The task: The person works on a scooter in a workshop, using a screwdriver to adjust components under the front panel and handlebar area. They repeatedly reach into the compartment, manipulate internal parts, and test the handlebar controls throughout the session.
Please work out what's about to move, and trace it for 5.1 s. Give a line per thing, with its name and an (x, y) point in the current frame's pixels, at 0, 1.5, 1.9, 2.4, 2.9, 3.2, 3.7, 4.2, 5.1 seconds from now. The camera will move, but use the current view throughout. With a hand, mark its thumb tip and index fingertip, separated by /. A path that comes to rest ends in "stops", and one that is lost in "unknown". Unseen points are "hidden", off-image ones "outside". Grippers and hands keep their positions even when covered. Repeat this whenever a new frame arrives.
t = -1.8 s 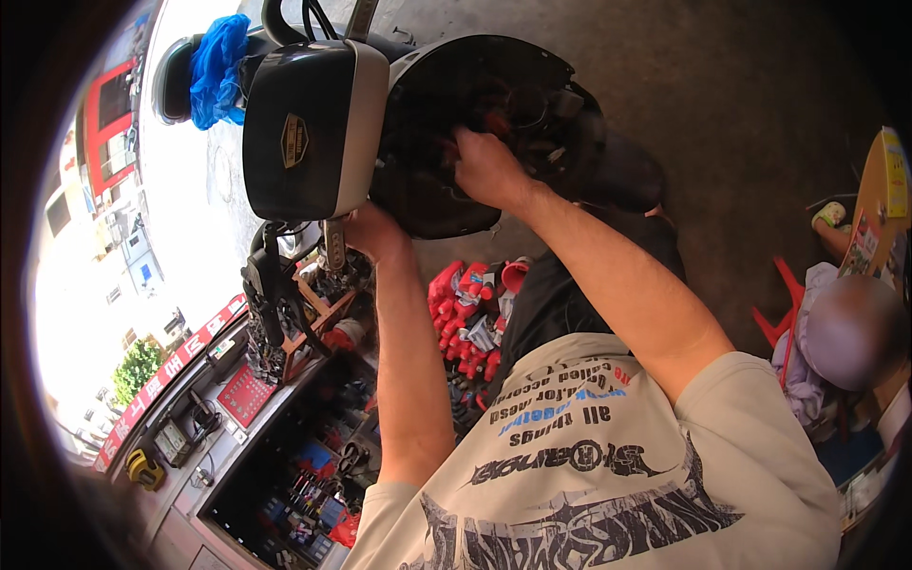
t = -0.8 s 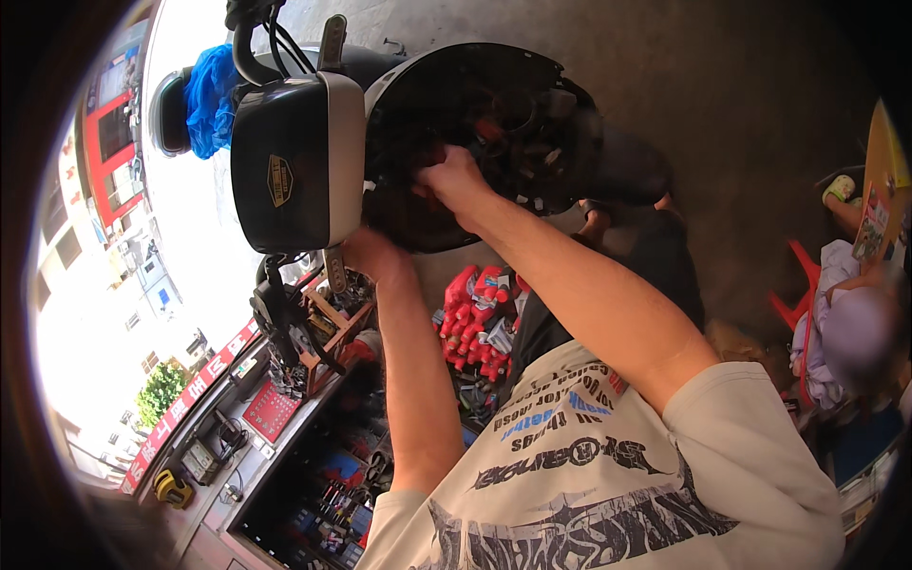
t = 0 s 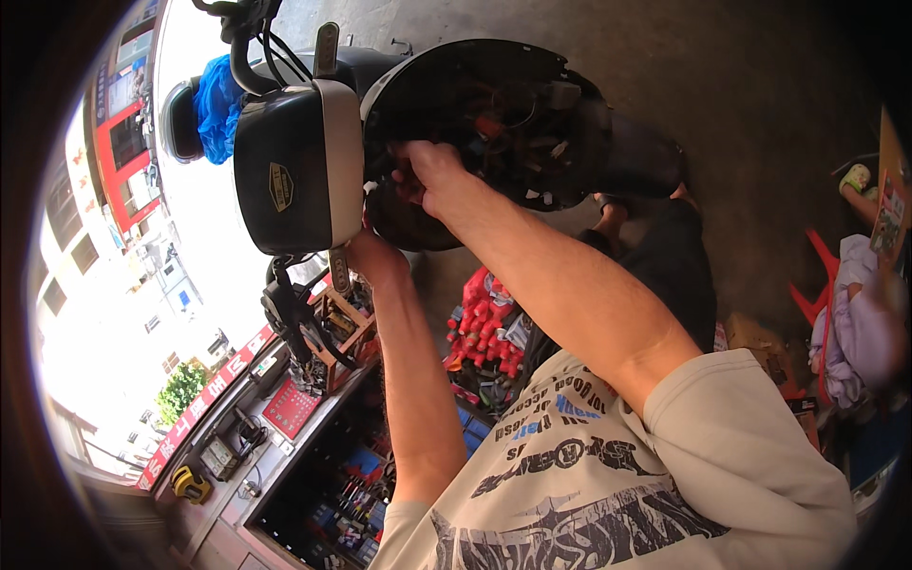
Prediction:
red-handled cutting pliers: (403, 171) (431, 160) (465, 149) (514, 117) (457, 138) (440, 144) (450, 132) (489, 122) (672, 115)
left hand: (347, 202)/(346, 193) (362, 208)/(366, 200) (378, 197)/(370, 195) (379, 196)/(363, 185) (352, 223)/(353, 226) (358, 220)/(358, 214) (351, 209)/(357, 196) (389, 234)/(376, 223) (409, 248)/(401, 236)
right hand: (392, 149)/(397, 153) (425, 127)/(419, 135) (447, 115)/(444, 124) (487, 88)/(479, 100) (401, 102)/(400, 114) (388, 111)/(390, 123) (401, 99)/(397, 115) (463, 92)/(455, 111) (656, 121)/(653, 124)

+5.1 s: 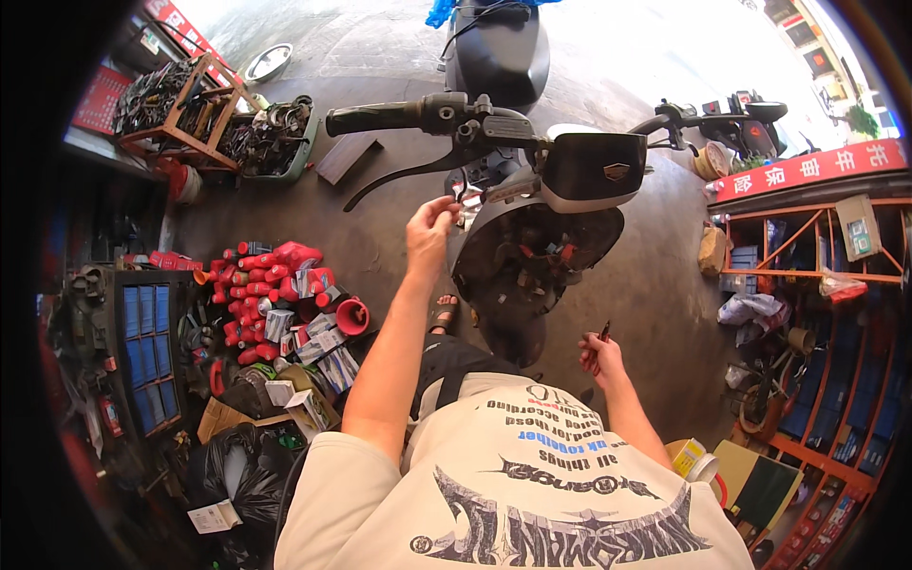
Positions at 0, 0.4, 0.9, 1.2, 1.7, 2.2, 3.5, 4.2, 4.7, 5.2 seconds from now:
red-handled cutting pliers: (600, 343) (600, 366) (585, 379) (571, 376) (547, 390) (515, 365) (444, 179) (509, 45) stops
left hand: (448, 212)/(452, 199) (413, 191)/(416, 180) (338, 203)/(338, 190) (232, 252)/(231, 236) (303, 116)/(333, 101) (380, 157)/(406, 131) (323, 151)/(333, 151) (325, 146)/(329, 150) (315, 158)/(315, 165) (331, 162)/(330, 171)
right hand: (591, 337)/(587, 337) (590, 362)/(588, 362) (576, 380)/(575, 376) (564, 380)/(561, 377) (541, 394)/(538, 391) (510, 373)/(508, 371) (432, 182)/(440, 186) (502, 78)/(517, 75) (508, 213)/(510, 217) (527, 206)/(534, 217)

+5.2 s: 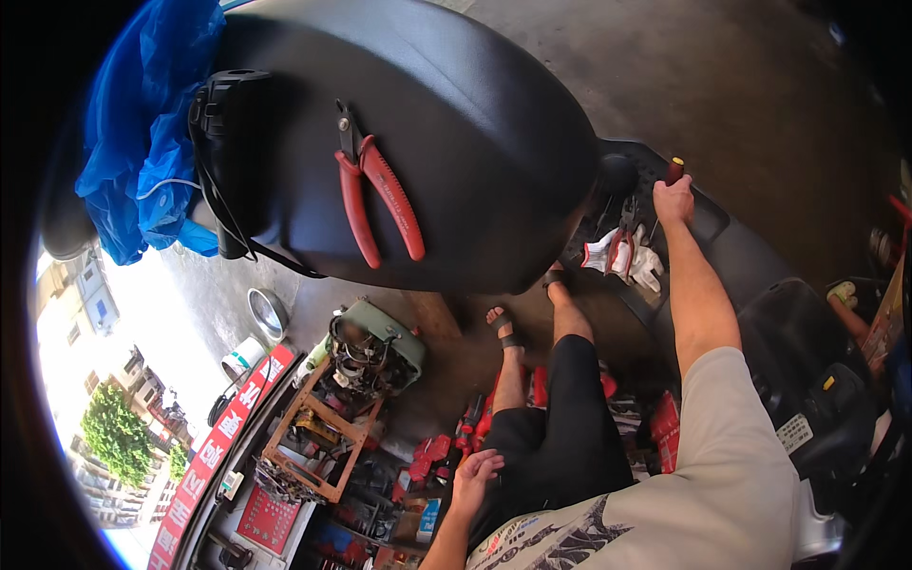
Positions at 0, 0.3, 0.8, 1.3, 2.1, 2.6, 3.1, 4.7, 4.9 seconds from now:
long red-handled screwdriver: (671, 180) (696, 168) (591, 431) outside (669, 553) (784, 554) outside outside outside
left hand: (490, 460)/(495, 452) (481, 462)/(487, 452) (452, 447)/(458, 434) (509, 482)/(532, 477) (647, 531)/(652, 518) outside/(685, 556) outside outside outside
right hand: (665, 182)/(682, 182) (684, 164)/(702, 159) (590, 395)/(607, 388) (518, 560)/(518, 552) (686, 538)/(684, 523) (792, 544)/(792, 531) (789, 567)/(792, 551) (812, 535)/(808, 527) (810, 537)/(805, 528)

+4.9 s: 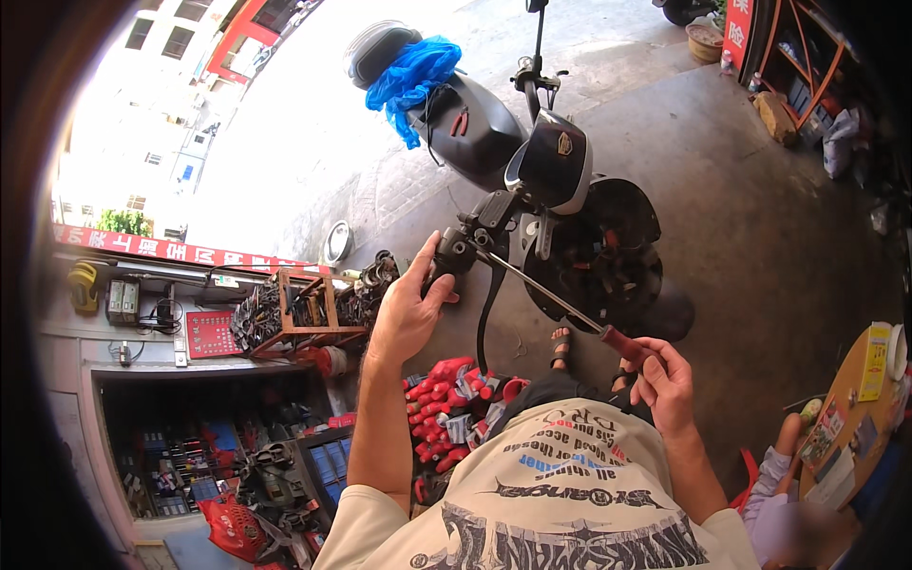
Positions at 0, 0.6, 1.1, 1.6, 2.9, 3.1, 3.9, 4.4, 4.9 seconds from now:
long red-handled screwdriver: (579, 315) (580, 320) (583, 314) (585, 309) (579, 313) (583, 312) (569, 325) (593, 345) (603, 338)
black throttle grip with cable: (446, 261) (449, 262) (448, 261) (444, 262) (453, 258) (457, 255) (439, 276) (414, 313) (388, 354)
left hand: (451, 278)/(438, 238) (451, 278)/(441, 235) (454, 277)/(442, 236) (454, 277)/(441, 236) (464, 264)/(447, 226) (465, 264)/(446, 225) (449, 286)/(436, 247) (429, 320)/(416, 281) (403, 365)/(395, 322)
right hand: (649, 356)/(637, 344) (630, 371)/(626, 344) (642, 363)/(629, 342) (657, 345)/(646, 337) (655, 351)/(645, 338) (644, 359)/(647, 344) (639, 368)/(638, 353) (668, 365)/(660, 355) (677, 351)/(663, 346)

